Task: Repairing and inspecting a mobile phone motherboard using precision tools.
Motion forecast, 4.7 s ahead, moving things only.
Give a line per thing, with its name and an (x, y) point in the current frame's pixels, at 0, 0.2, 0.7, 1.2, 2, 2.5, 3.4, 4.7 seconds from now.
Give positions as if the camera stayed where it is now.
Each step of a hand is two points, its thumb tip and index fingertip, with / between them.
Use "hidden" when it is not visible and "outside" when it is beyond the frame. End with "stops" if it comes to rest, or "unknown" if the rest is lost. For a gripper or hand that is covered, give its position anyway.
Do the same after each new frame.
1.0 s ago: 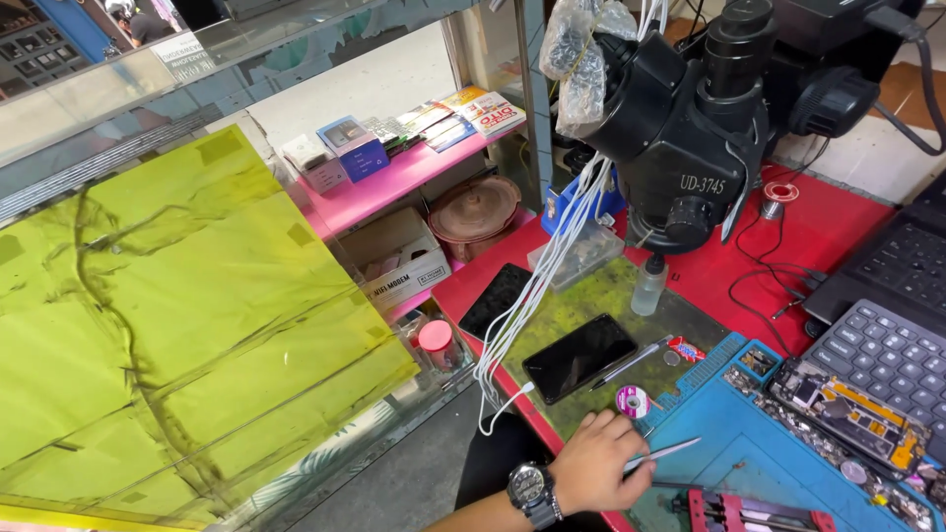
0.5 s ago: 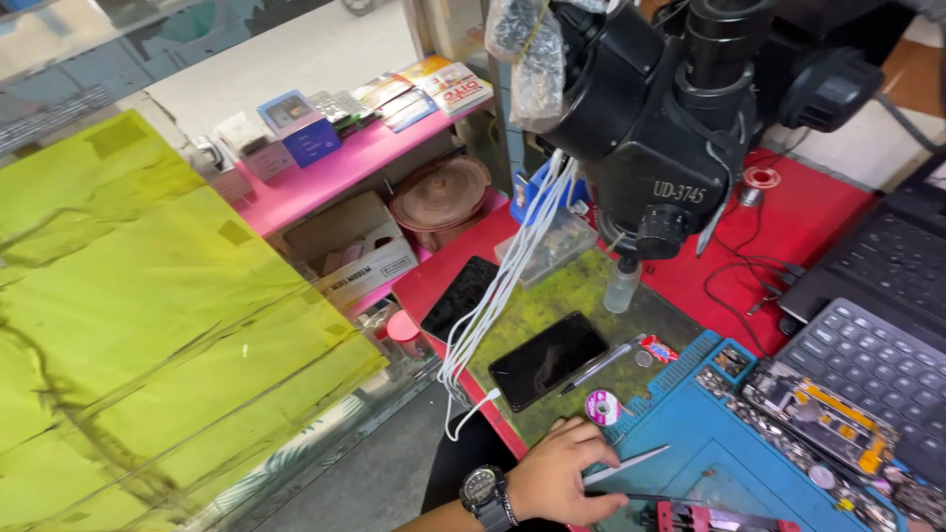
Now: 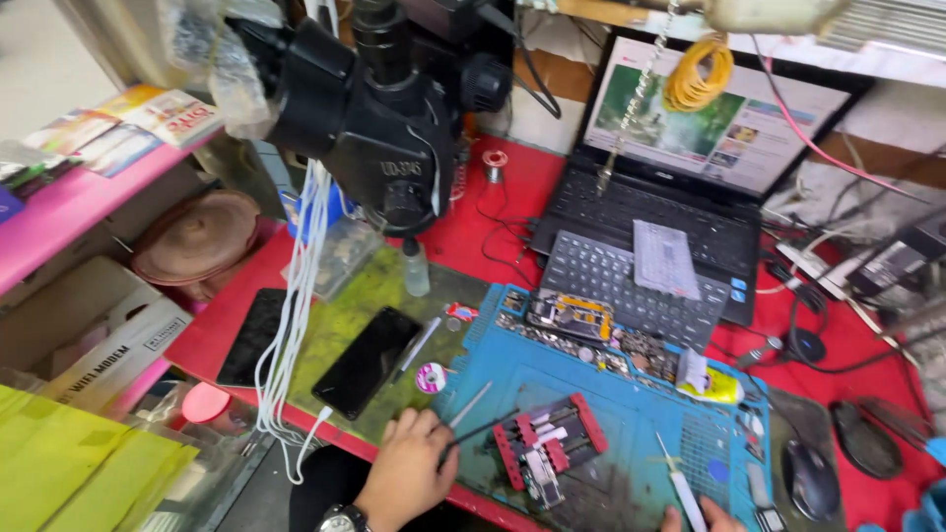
metal tweezers: (467, 406) (466, 419) (460, 427) (469, 417) (472, 418) (472, 418) (470, 424) (456, 432)
thin black precision knife: (480, 429) (480, 429) (480, 429) (479, 404) (475, 388) (489, 397) (480, 398) (471, 404)
left hand: (457, 453)/(448, 444) (444, 472)/(435, 458) (430, 484)/(431, 469) (437, 461)/(447, 454) (451, 435)/(441, 425) (453, 443)/(449, 434) (448, 450)/(443, 451) (435, 459)/(437, 439)

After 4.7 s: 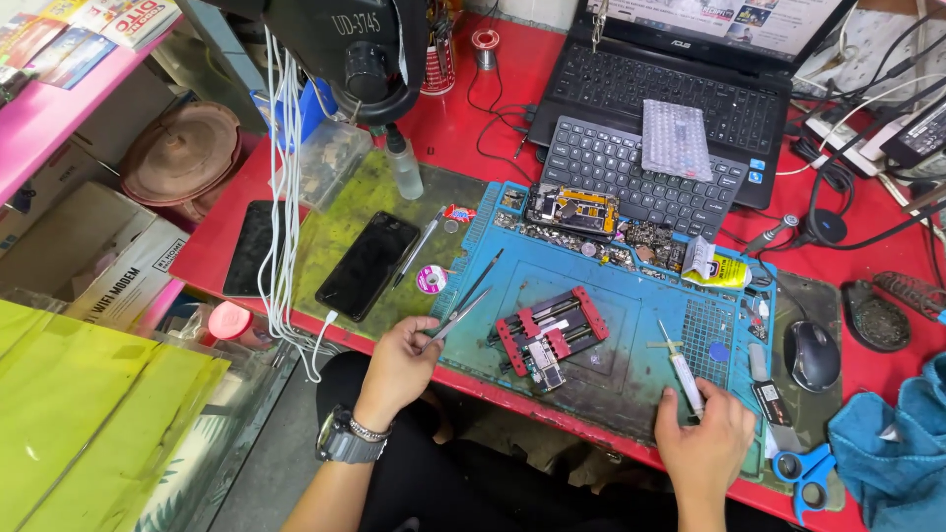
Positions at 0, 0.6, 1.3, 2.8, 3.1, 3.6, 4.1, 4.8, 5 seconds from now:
metal tweezers: (458, 316) (449, 340) hidden hidden (581, 227) (466, 274) (449, 302) (454, 300) (458, 302)
thin black precision knife: (471, 290) (478, 292) (493, 288) (531, 257) stops
left hand: (440, 341)/(440, 325) (419, 368)/(437, 350) (450, 320)/(457, 303) (503, 254)/(517, 255) (555, 226)/(560, 221) (468, 286)/(475, 282) (451, 299)/(454, 299) (462, 297)/(456, 297) (469, 299)/(470, 300)
right hand: (671, 394)/(698, 384) (671, 395)/(698, 383) (675, 394)/(700, 383) (675, 397)/(701, 385) (670, 397)/(697, 385) (699, 404)/(735, 387) (877, 311)/(899, 293) outside outside

